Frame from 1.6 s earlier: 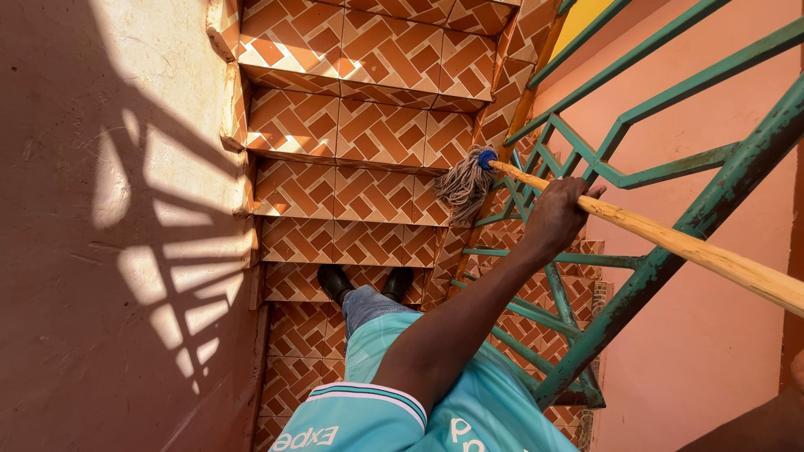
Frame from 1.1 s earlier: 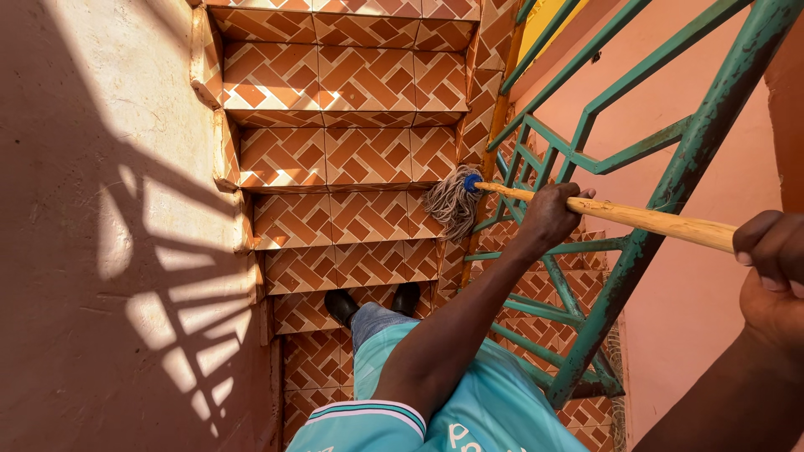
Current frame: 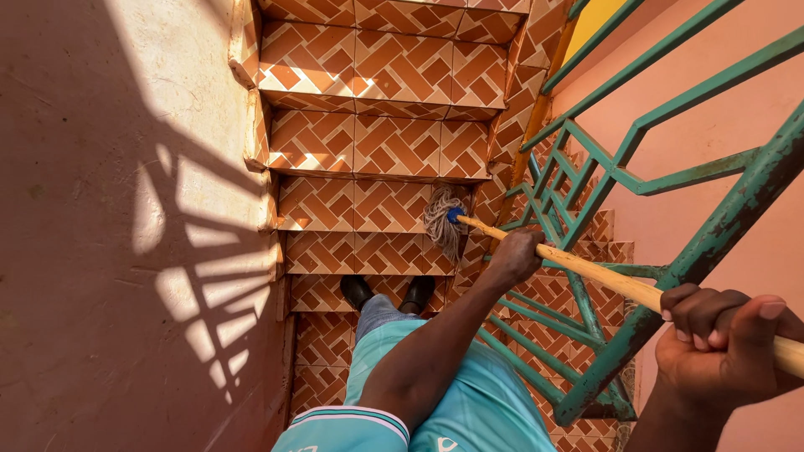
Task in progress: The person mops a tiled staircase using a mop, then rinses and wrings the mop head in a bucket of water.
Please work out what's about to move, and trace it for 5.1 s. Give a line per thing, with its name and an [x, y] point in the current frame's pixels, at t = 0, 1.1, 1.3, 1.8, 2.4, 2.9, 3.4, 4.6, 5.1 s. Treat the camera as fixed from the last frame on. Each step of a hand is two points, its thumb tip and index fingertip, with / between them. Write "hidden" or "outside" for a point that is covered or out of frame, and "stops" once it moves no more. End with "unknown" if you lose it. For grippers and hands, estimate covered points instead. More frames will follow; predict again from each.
string mop with wooden handle: [555, 256] [521, 257] [496, 258] [360, 250] [431, 231] [373, 236] [468, 247] [490, 256] [482, 268]
left hand: [549, 250]/[541, 251] [517, 260]/[517, 258] [488, 259]/[488, 258] [355, 225]/[359, 234] [443, 227]/[441, 226] [391, 220]/[379, 224] [484, 234]/[484, 238] [500, 234]/[501, 225] [498, 258]/[484, 258]
right hand: [778, 292]/[731, 347] [728, 253]/[688, 304] [715, 259]/[678, 299] [497, 248]/[486, 288] [615, 216]/[600, 267] [523, 239]/[502, 282] [659, 261]/[646, 303] [730, 293]/[704, 335] [740, 302]/[685, 326]

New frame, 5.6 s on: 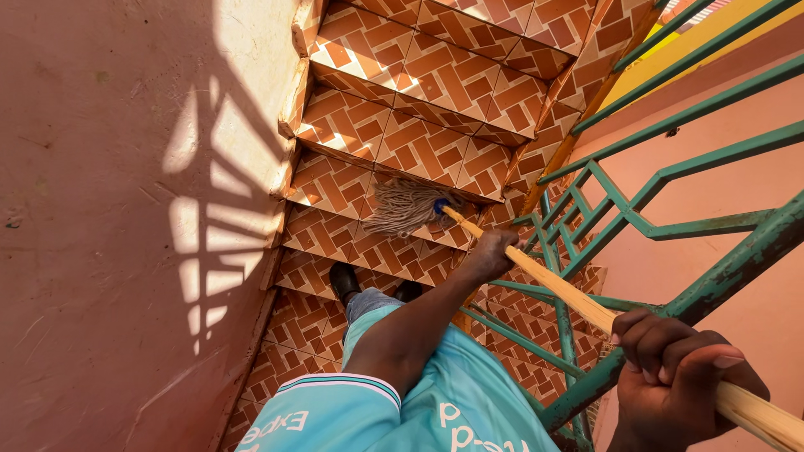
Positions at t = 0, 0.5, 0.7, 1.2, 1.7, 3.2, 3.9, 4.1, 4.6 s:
string mop with wooden handle: [525, 262] [527, 254] [519, 253] [556, 274] [515, 255] [474, 235] [494, 248] [444, 234] [380, 225]
left hand: [526, 240]/[513, 254] [524, 252]/[520, 254] [511, 241]/[500, 254] [536, 279]/[538, 276] [492, 257]/[490, 255] [466, 227]/[454, 235] [482, 256]/[478, 252] [440, 238]/[435, 227] [388, 208]/[379, 213]
right hand: [743, 351]/[669, 382] [784, 320]/[707, 350] [790, 333]/[704, 356] [786, 341]/[755, 364] [793, 304]/[726, 340] [667, 237]/[623, 297] [711, 281]/[683, 311] [652, 250]/[612, 284] [531, 218]/[522, 255]

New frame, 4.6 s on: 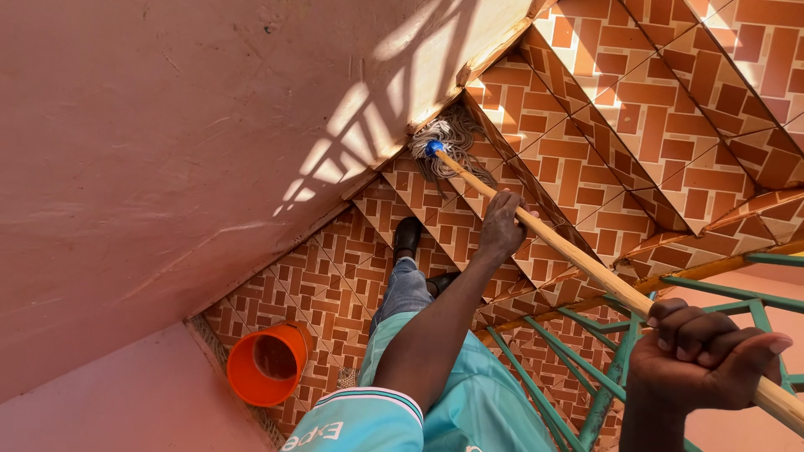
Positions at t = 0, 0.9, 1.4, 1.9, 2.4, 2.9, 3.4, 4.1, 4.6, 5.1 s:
string mop with wooden handle: [538, 227] [479, 230] [458, 254] [446, 303] [417, 284] [508, 394] [548, 447] [549, 440] [511, 421] [512, 422]
left hand: [537, 212]/[523, 211] [495, 222]/[477, 220] [497, 313]/[477, 301] [473, 303]/[464, 303] [456, 272]/[439, 272] [538, 390]/[527, 381] [549, 425]/[548, 418] [547, 410]/[538, 404] [521, 384]/[503, 377] [530, 408]/[519, 400]
right hand: [786, 350]/[710, 367] [617, 348]/[581, 370] [495, 431]/[466, 429] [437, 441]/[417, 427] [430, 441]/[399, 435] outside outside outside outside outside

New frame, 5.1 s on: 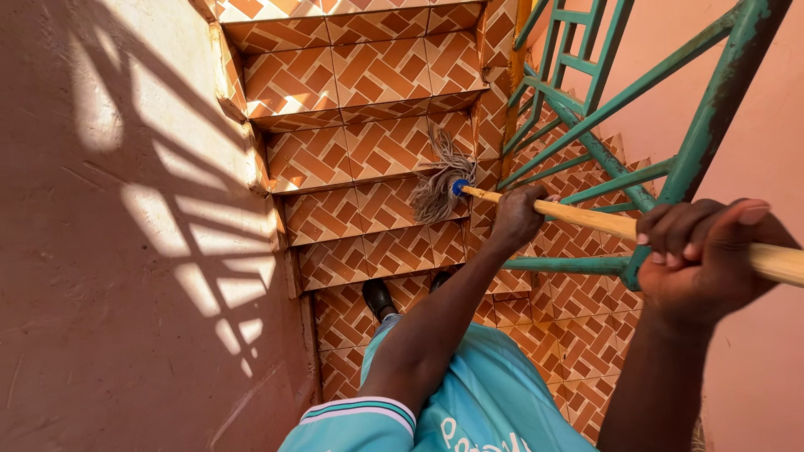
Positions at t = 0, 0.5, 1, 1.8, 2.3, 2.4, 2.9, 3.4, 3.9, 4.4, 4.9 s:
string mop with wooden handle: [555, 211] [464, 226] [485, 220] [373, 241] [374, 233] [360, 242] [346, 248] [293, 385] outside outside outside
left hand: [559, 197]/[547, 206] [460, 212]/[456, 219] [492, 211]/[493, 213] [370, 222]/[369, 230] [378, 214]/[380, 217] [362, 217]/[364, 223] [351, 225]/[355, 243] [289, 322]/[294, 319] [365, 448]/[364, 451] outside outside
right hand: [750, 212]/[698, 259] [622, 228]/[588, 258] [626, 225]/[597, 271] [503, 215]/[498, 252] [480, 242]/[475, 274] [463, 250]/[463, 280] [373, 247]/[363, 233] [311, 354]/[322, 353] outside outside outside

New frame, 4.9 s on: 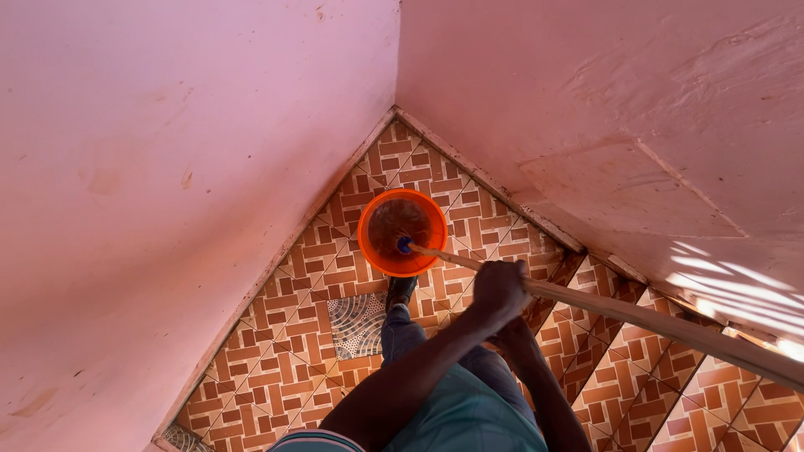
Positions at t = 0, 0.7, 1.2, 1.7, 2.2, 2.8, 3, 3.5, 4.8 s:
string mop with wooden handle: [467, 262] [446, 257] [455, 257] [439, 247] [430, 251] [420, 252] [420, 257] [437, 256] [415, 265]
left hand: [531, 283]/[522, 283] [439, 276]/[432, 275] [437, 248]/[445, 254] [453, 259]/[459, 259] [437, 275]/[439, 276] [432, 254]/[436, 263] [433, 256]/[436, 271] [418, 268]/[445, 262] [418, 224]/[413, 217]
right hand: [490, 308]/[480, 309] [462, 257]/[454, 261] [488, 261]/[479, 263] [448, 255]/[448, 263] [442, 258]/[446, 264] [420, 228]/[414, 253] [413, 228]/[399, 245] [428, 234]/[415, 245] [399, 251]/[401, 251]

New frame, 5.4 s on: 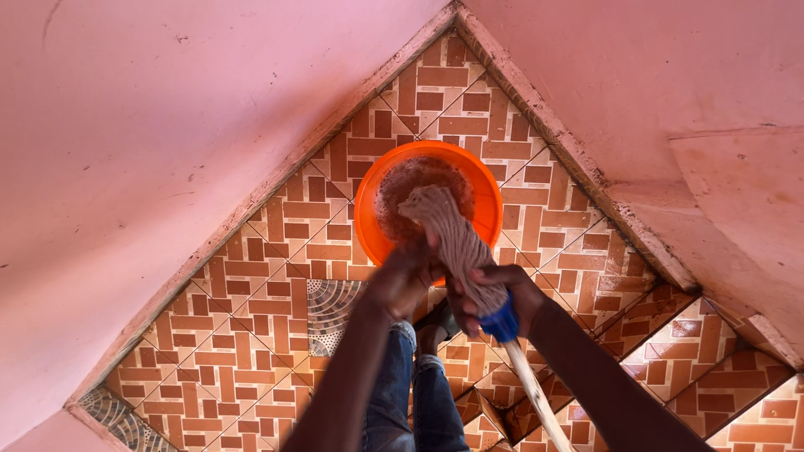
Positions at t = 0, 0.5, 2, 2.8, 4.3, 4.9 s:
string mop with wooden handle: [492, 309] [507, 341] [460, 298] [450, 311] [431, 313] [421, 315]
left hand: [430, 241]/[449, 242] [457, 240]/[485, 211] [476, 228]/[458, 233] [467, 282]/[421, 231] [430, 201]/[420, 203] [439, 201]/[432, 201]
right hand: [477, 273]/[461, 288] [529, 332]/[494, 363] [441, 280]/[436, 283] [477, 223]/[422, 220] [395, 257]/[400, 260] [404, 249]/[412, 240]

